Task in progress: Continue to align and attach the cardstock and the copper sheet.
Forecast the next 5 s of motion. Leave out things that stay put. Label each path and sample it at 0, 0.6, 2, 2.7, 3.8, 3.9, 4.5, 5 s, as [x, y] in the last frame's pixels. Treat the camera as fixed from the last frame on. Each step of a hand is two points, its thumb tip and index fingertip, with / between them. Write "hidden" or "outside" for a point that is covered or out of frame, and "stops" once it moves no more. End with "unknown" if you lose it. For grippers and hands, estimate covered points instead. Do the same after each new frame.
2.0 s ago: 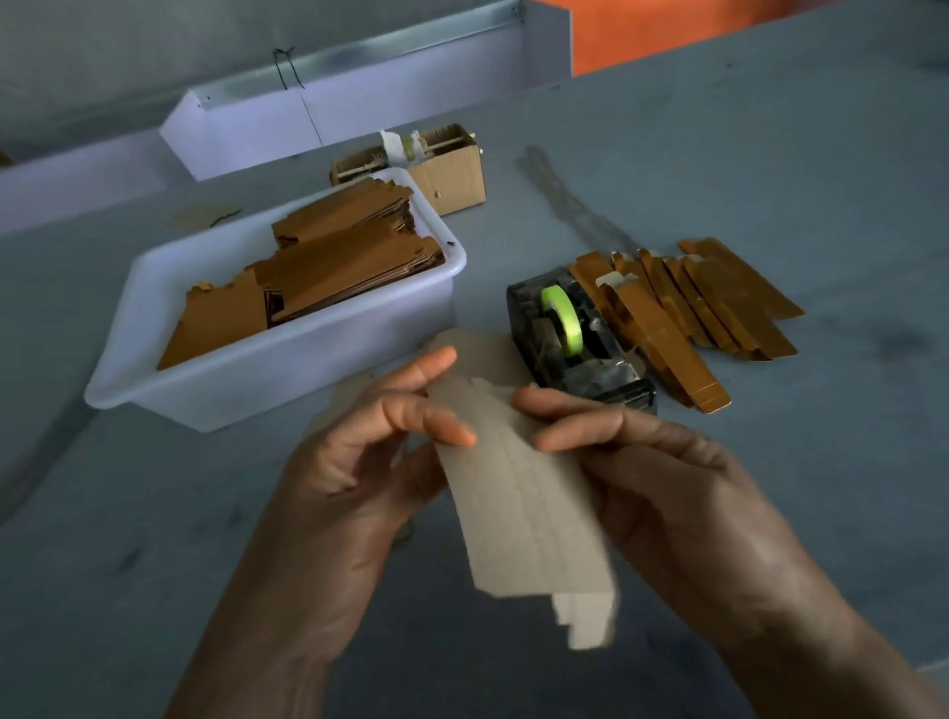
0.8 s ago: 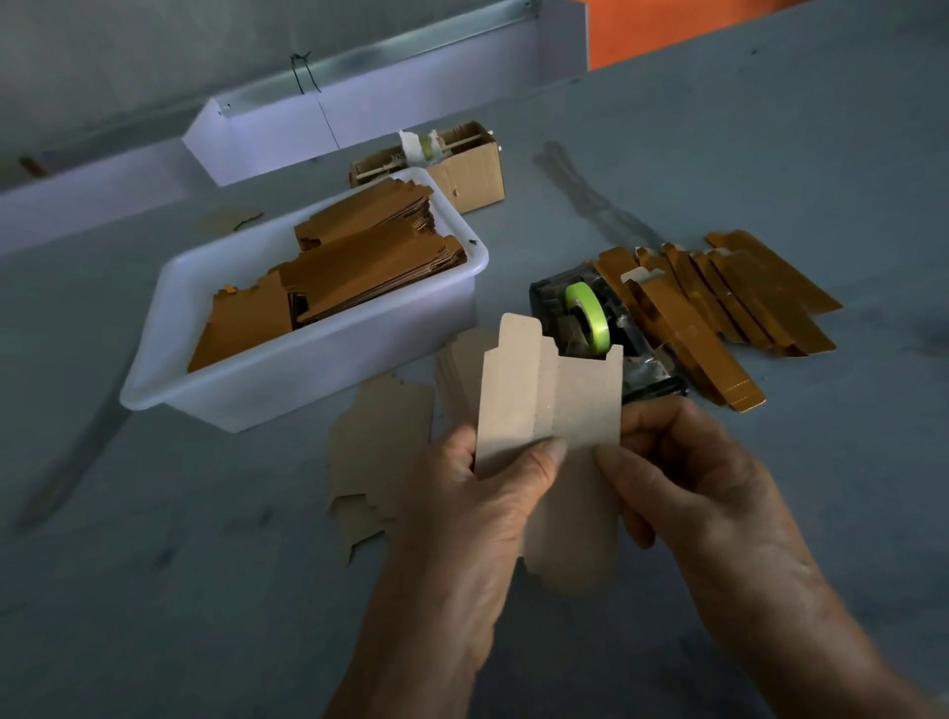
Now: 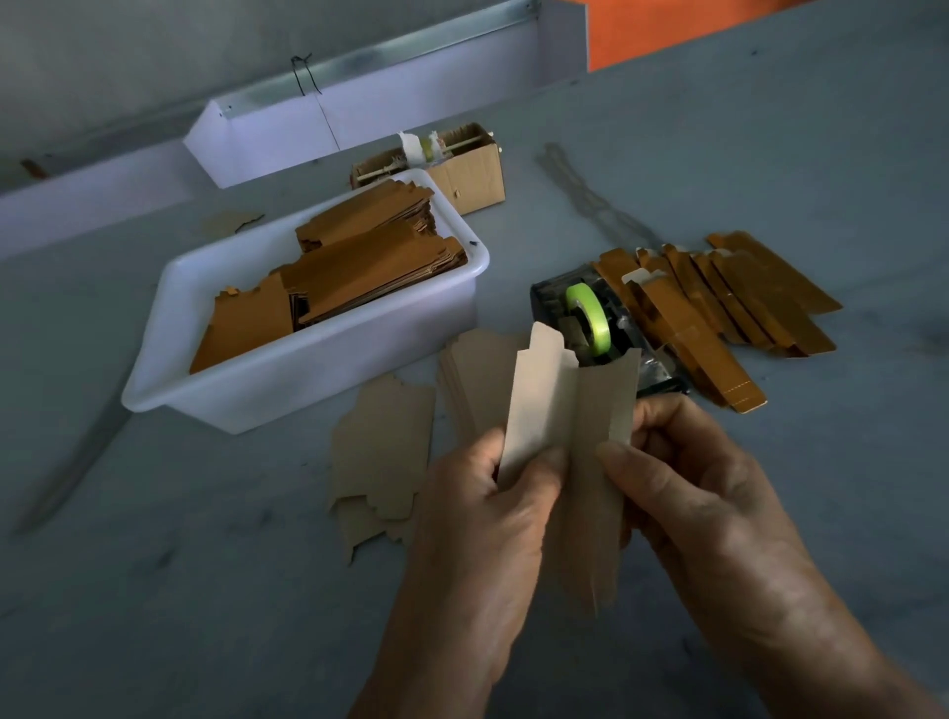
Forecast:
copper cardstock box blank: [575, 452] [564, 449] [577, 553] [570, 498] [555, 506] [565, 501] [594, 482] [595, 468]
left hand: [579, 432]/[582, 448] [573, 443]/[580, 439] [574, 499]/[588, 396] [550, 498]/[557, 456] [606, 470]/[591, 438] [608, 478]/[597, 453] [583, 458]/[612, 504] [577, 456]/[584, 394]
right hand: [604, 459]/[600, 451] [627, 473]/[575, 399] [607, 538]/[554, 509] [569, 503]/[539, 436] [584, 462]/[555, 437] [590, 437]/[573, 447] [621, 391]/[579, 392] [618, 409]/[580, 404]

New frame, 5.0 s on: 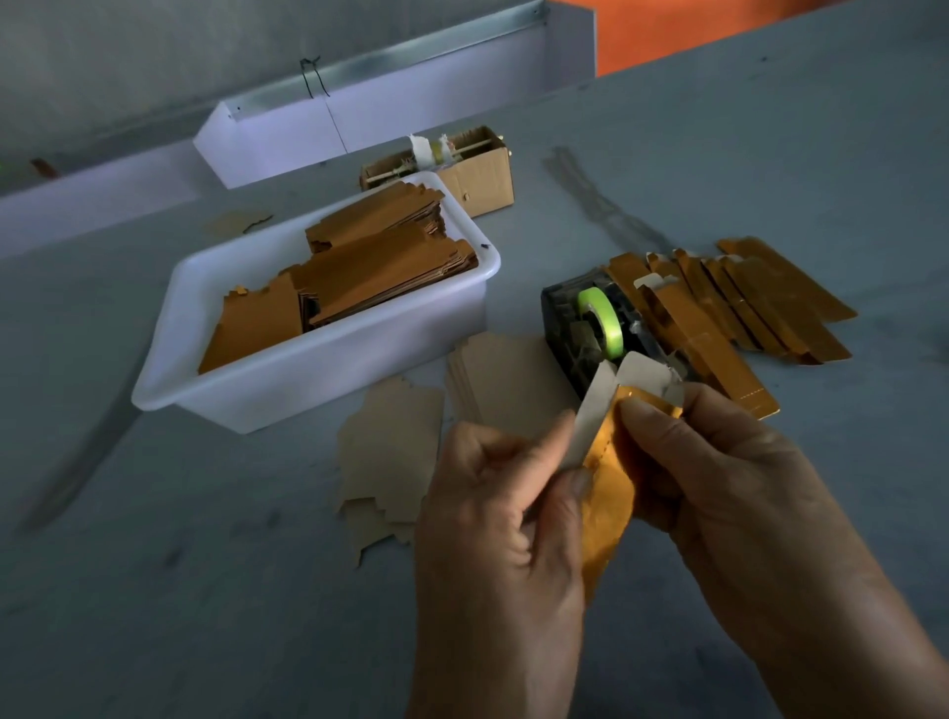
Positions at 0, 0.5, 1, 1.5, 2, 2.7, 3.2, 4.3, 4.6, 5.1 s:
copper cardstock box blank: [611, 474] [622, 455] [600, 501] [645, 501] [581, 455] [641, 414] [638, 413] [660, 440] [650, 451] [651, 456]
left hand: [593, 461]/[601, 399] [616, 512]/[614, 467] [575, 496]/[576, 502] [660, 519]/[647, 513] [569, 446]/[578, 459] [619, 399]/[643, 419] [620, 401]/[640, 420] [656, 413]/[670, 416] [664, 416]/[668, 423] [656, 433]/[679, 439]
right hand: [635, 415]/[595, 410] [641, 418]/[599, 439] [615, 440]/[591, 429] [656, 373]/[611, 420] [677, 376]/[660, 389] [673, 369]/[649, 390] [654, 419]/[659, 434] [715, 438]/[653, 419] [695, 459]/[672, 319] [650, 435]/[670, 345]

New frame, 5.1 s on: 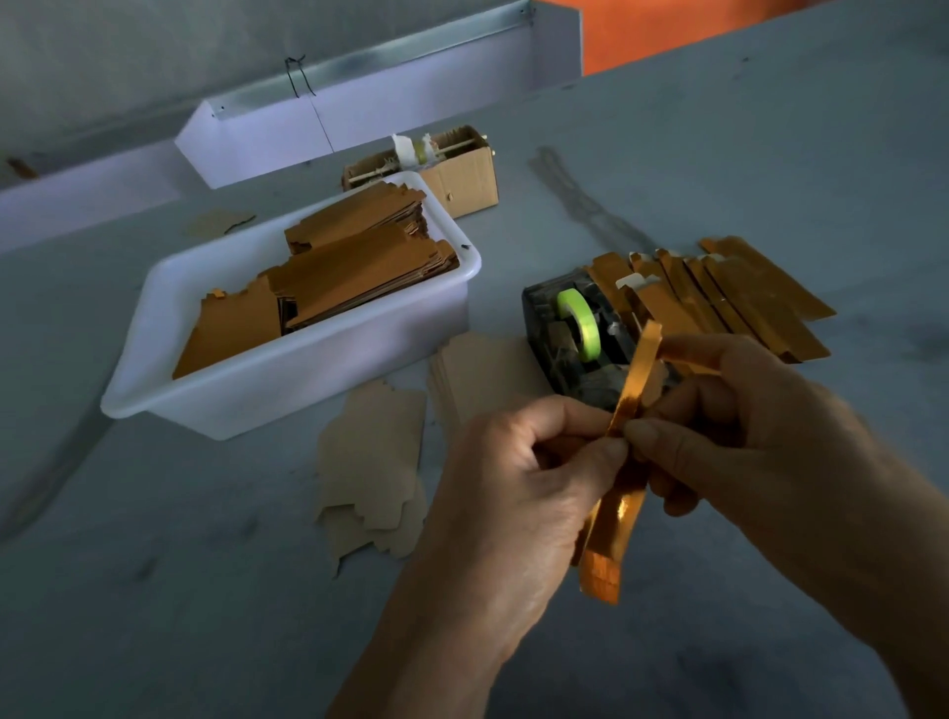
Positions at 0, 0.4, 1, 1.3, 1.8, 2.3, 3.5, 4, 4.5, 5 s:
copper cardstock box blank: [623, 463] [627, 476] [608, 459] [612, 477] [689, 331] [699, 343] stops
copper cardstock box blank: [486, 377] [486, 377] [486, 377] [486, 377] [506, 398] [498, 400] [521, 449] [537, 453] [563, 430] [586, 540]
left hand: [633, 437]/[655, 443] [642, 425]/[650, 461] [606, 426]/[608, 449] [603, 432]/[621, 472] [502, 400]/[472, 426] [450, 407]/[449, 412] [562, 451]/[533, 423] [562, 453]/[550, 422] [593, 446]/[588, 491] [608, 515]/[603, 484]
right hand: [625, 440]/[645, 347] [641, 463]/[639, 357] [602, 474]/[629, 365] [630, 472]/[597, 424] [675, 309]/[681, 298] [717, 309]/[707, 291] [580, 499]/[558, 497] [545, 491]/[578, 449] [579, 466]/[547, 429] [601, 431]/[546, 458]

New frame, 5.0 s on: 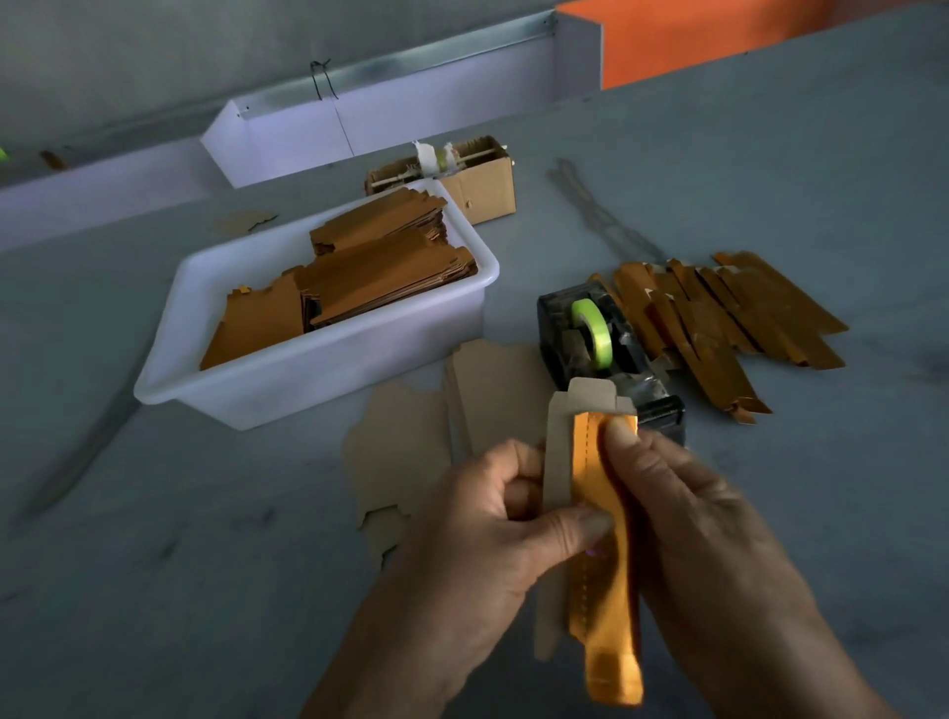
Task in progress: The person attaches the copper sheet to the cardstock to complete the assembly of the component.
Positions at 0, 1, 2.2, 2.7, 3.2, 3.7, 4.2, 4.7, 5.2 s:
copper cardstock box blank: [596, 534] [608, 455] [606, 494] [587, 434] [615, 423] [615, 427] [641, 426] [580, 410] [671, 402]
left hand: [616, 514]/[611, 486] [564, 508]/[575, 471] [601, 518]/[598, 517] [571, 430]/[574, 449] [594, 411]/[612, 417] [592, 411]/[609, 423] [615, 400]/[621, 411] [566, 398]/[582, 395] [645, 428]/[640, 439]
right hand: [611, 434]/[558, 459] [587, 468]/[567, 462] [639, 407]/[577, 426] [640, 373]/[631, 389] [627, 390]/[619, 403] [651, 415]/[656, 430] [638, 429]/[644, 440] [657, 425]/[654, 431] [648, 439]/[649, 451]

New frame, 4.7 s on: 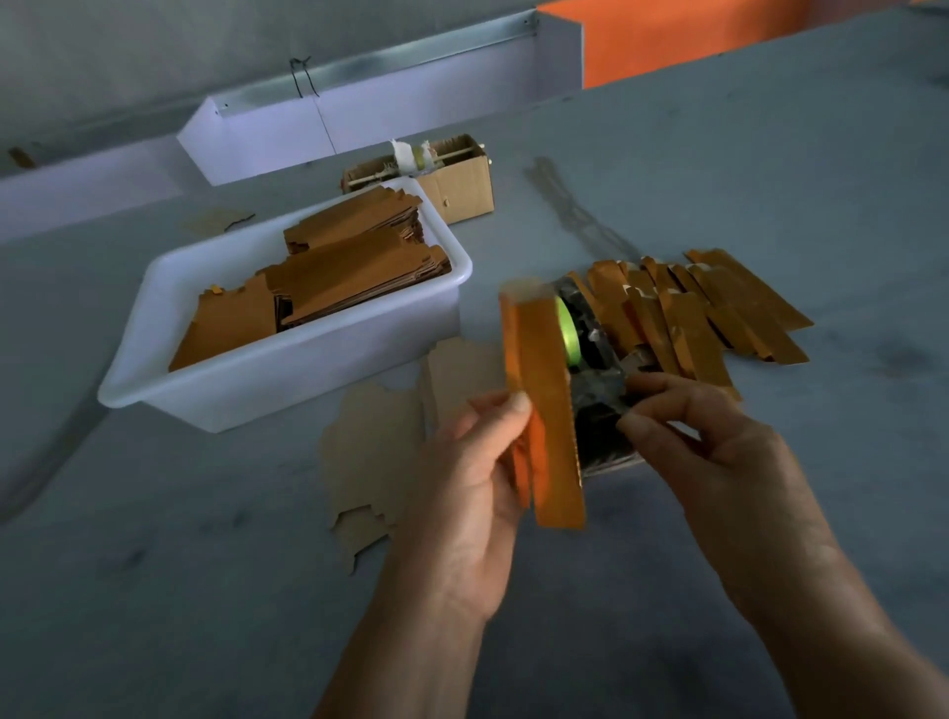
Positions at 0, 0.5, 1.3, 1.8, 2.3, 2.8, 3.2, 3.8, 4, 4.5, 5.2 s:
copper cardstock box blank: [543, 406] [618, 395] [604, 413] [594, 432] [593, 430] [587, 407] [586, 454] [672, 358] [665, 374] stops
left hand: [532, 395]/[549, 392] [607, 423]/[603, 434] [609, 399]/[607, 406] [614, 418]/[621, 431] [601, 411]/[603, 445] [594, 417]/[598, 437] [599, 426]/[597, 445] [386, 444]/[325, 425] [378, 457]/[310, 411] [391, 463]/[307, 444] [388, 444]/[398, 408]
right hand: [623, 420]/[620, 426] [615, 434]/[616, 446] [648, 427]/[646, 440] [603, 442]/[607, 457] [584, 447]/[589, 461] [567, 456]/[622, 472] [596, 446]/[567, 428] [696, 337]/[677, 317] [691, 349]/[695, 326] [715, 369]/[702, 346] [653, 399]/[623, 370]

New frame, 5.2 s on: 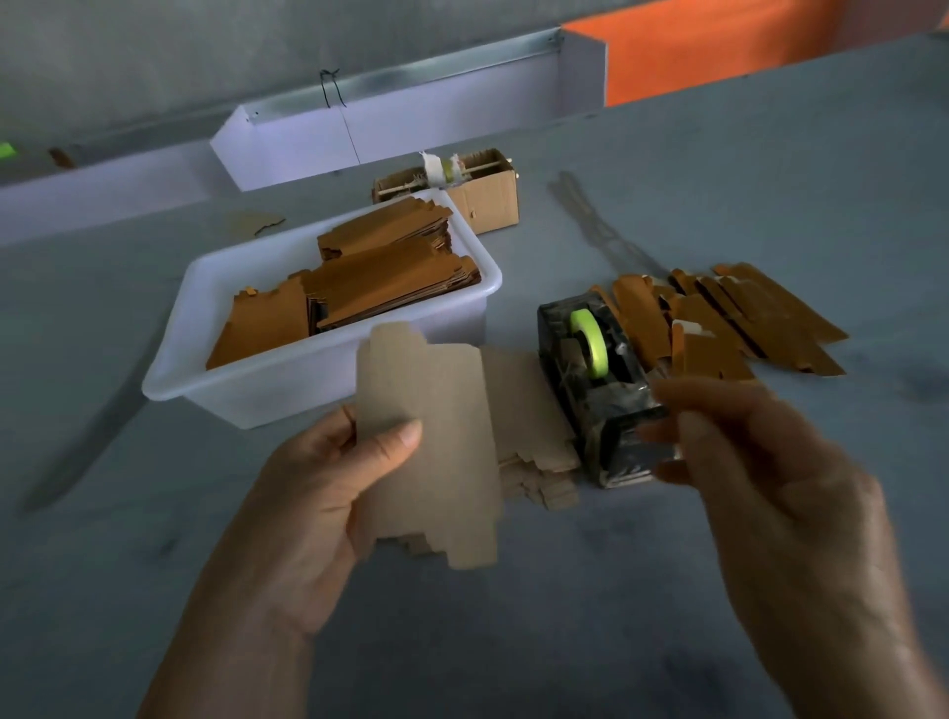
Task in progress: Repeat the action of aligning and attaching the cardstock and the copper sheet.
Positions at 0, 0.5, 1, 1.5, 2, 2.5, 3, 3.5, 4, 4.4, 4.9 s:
copper cardstock box blank: [429, 445] [523, 489] [526, 477] [543, 463] [591, 526] [608, 473] [636, 464] [603, 514] [574, 446] [619, 441] [609, 445]
left hand: [426, 446]/[432, 412] [540, 490]/[537, 449] [550, 474]/[532, 442] [576, 443]/[579, 479] [604, 499]/[596, 477] [587, 487]/[591, 467] [600, 541]/[601, 512] [586, 505]/[595, 506] [557, 425]/[561, 444] [597, 419]/[602, 432] [589, 424]/[601, 442]
right hand: [688, 413]/[658, 384] [564, 498]/[552, 484] [583, 490]/[565, 473] [582, 481]/[565, 440] [593, 484]/[565, 468] [604, 477]/[582, 449] [601, 473]/[590, 454] [645, 424]/[605, 469] [645, 390]/[633, 403] [622, 397]/[620, 408] [642, 415]/[647, 437]

